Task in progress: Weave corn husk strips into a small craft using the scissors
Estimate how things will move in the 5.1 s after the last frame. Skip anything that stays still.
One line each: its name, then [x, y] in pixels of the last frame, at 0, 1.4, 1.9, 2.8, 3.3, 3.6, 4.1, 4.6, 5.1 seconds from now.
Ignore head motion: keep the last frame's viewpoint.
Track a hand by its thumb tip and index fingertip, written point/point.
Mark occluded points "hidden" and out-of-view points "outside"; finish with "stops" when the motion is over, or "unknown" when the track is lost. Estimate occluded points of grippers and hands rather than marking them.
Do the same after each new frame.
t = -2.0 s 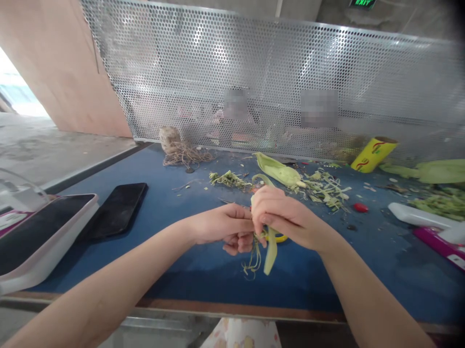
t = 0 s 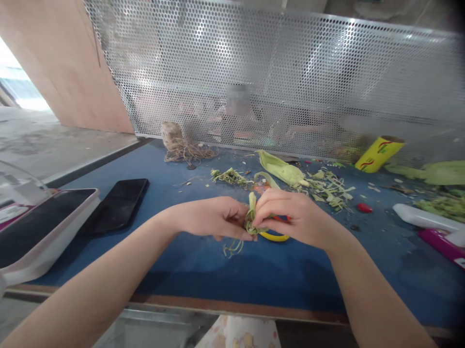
knotted pale green corn husk strip craft: [251, 222] [252, 219] [254, 214] [250, 207] [251, 200] [252, 201] [249, 183] stops
left hand: [258, 241]/[242, 238] [257, 231]/[251, 242] [255, 225]/[251, 236] [257, 219]/[247, 228] [261, 215]/[246, 224] [258, 214]/[246, 225] [253, 191]/[244, 206] [257, 193]/[246, 207] [253, 188]/[244, 201]
right hand: [260, 226]/[257, 231] [260, 222]/[254, 217] [266, 210]/[264, 202] [261, 207]/[254, 192] [261, 207]/[252, 191] [263, 208]/[250, 198] [262, 196]/[278, 204] [255, 194]/[258, 191] [266, 189]/[267, 193]

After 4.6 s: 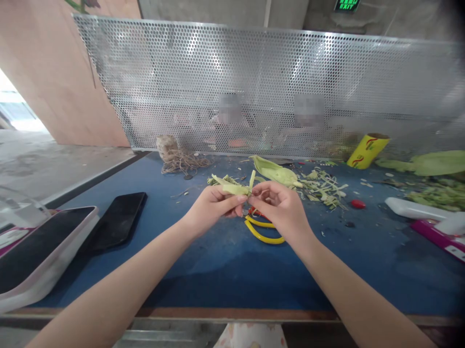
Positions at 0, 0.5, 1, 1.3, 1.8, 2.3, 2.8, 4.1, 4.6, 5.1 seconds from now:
knotted pale green corn husk strip craft: [244, 191] [242, 189] [244, 193] [245, 195] [249, 195] [253, 201] [251, 190] [243, 195] [246, 205] [244, 206]
left hand: [249, 199]/[241, 213] [246, 195]/[238, 208] [248, 202]/[244, 215] [250, 206]/[243, 195] [253, 211]/[240, 188] [242, 198]/[237, 208] [247, 195]/[244, 197] [253, 203]/[248, 200] [256, 213]/[249, 206] [254, 210]/[249, 213]
right hand: [248, 200]/[251, 197] [259, 194]/[260, 198] [265, 198]/[257, 183] [248, 207]/[237, 201] [249, 195]/[245, 199] [241, 205]/[243, 203] [247, 194]/[244, 196] [248, 194]/[246, 200] [252, 190]/[247, 197] [255, 189]/[252, 195]

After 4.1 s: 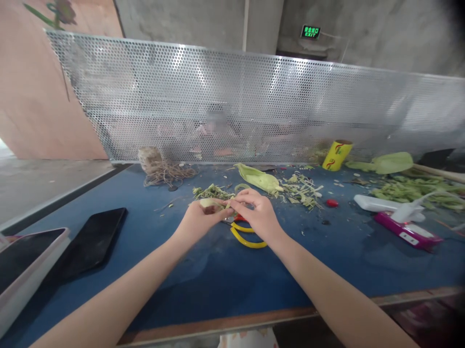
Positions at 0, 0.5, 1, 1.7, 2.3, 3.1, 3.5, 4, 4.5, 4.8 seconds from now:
knotted pale green corn husk strip craft: [226, 204] [229, 213] [227, 215] [225, 212] [228, 214] [224, 211] [225, 220] [229, 217] [232, 211] [228, 210]
left hand: [235, 211]/[231, 208] [238, 220]/[232, 215] [237, 217]/[232, 221] [231, 223]/[223, 223] [231, 223]/[226, 224] [232, 214]/[227, 222] [232, 226]/[232, 228] [232, 224]/[223, 211] [227, 211]/[218, 220] [222, 204]/[210, 212]
right hand: [230, 203]/[229, 209] [234, 199]/[230, 206] [237, 198]/[234, 203] [228, 215]/[226, 213] [233, 221]/[229, 211] [232, 216]/[240, 215] [242, 216]/[251, 219] [234, 224]/[230, 216] [226, 220]/[225, 218] [226, 216]/[228, 219]

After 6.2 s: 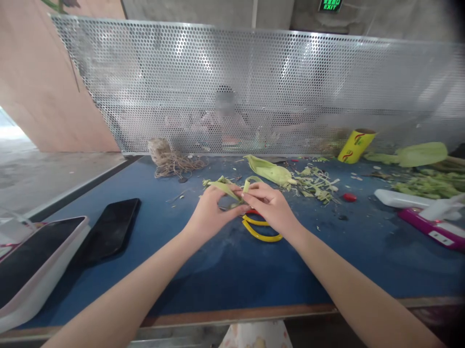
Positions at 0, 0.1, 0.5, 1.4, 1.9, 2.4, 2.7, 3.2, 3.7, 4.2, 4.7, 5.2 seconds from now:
knotted pale green corn husk strip craft: [239, 197] [239, 195] [240, 194] [242, 197] [247, 191] [244, 194] [247, 196] [243, 194] [239, 189] [239, 198] stops
left hand: [246, 207]/[241, 192] [242, 202]/[241, 189] [243, 202]/[248, 194] [247, 204]/[247, 206] [250, 206]/[247, 192] [235, 199]/[230, 191] [237, 202]/[230, 193] [237, 197]/[229, 189] [236, 193]/[239, 188] [244, 204]/[244, 199] [239, 197]/[238, 205] [236, 192]/[235, 198]
right hand: [243, 196]/[237, 199] [243, 197]/[236, 198] [242, 199]/[244, 200] [248, 197]/[245, 203] [252, 187]/[257, 194] [239, 202]/[245, 190] [242, 200]/[245, 200] [243, 200]/[246, 191] [245, 201]/[248, 195] [239, 211]/[243, 209] [242, 211]/[248, 212] [239, 207]/[245, 212]

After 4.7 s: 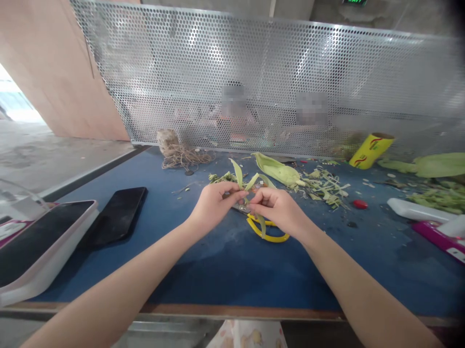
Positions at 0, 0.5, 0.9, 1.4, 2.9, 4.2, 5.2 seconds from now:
left hand: [246, 194]/[244, 202] [243, 188]/[241, 194] [239, 185]/[239, 193] [247, 195]/[254, 192] [246, 189]/[255, 185] [242, 202]/[244, 203] [250, 198]/[247, 192]
right hand: [248, 208]/[254, 210] [246, 205]/[251, 210] [246, 205]/[253, 219] [255, 194]/[255, 200] [251, 194]/[253, 185] [254, 204]/[250, 205] [255, 193]/[269, 169]

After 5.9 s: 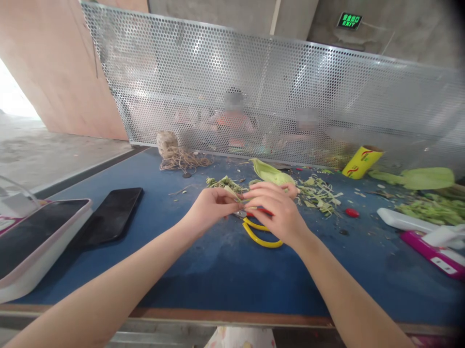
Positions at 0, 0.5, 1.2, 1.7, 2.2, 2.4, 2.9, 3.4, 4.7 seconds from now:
left hand: [247, 206]/[243, 205] [249, 208]/[247, 208] [248, 212]/[248, 207] [252, 207]/[255, 206] [249, 204]/[248, 210] [249, 206]/[248, 213] [248, 206]/[250, 212] [245, 214]/[257, 211] [252, 215]/[253, 213]
right hand: [251, 206]/[248, 209] [249, 204]/[252, 203] [251, 204]/[246, 207] [255, 202]/[243, 192] [254, 199]/[252, 194] [253, 201]/[250, 194] [253, 205]/[243, 206] [256, 207]/[250, 212] [254, 207]/[252, 211]

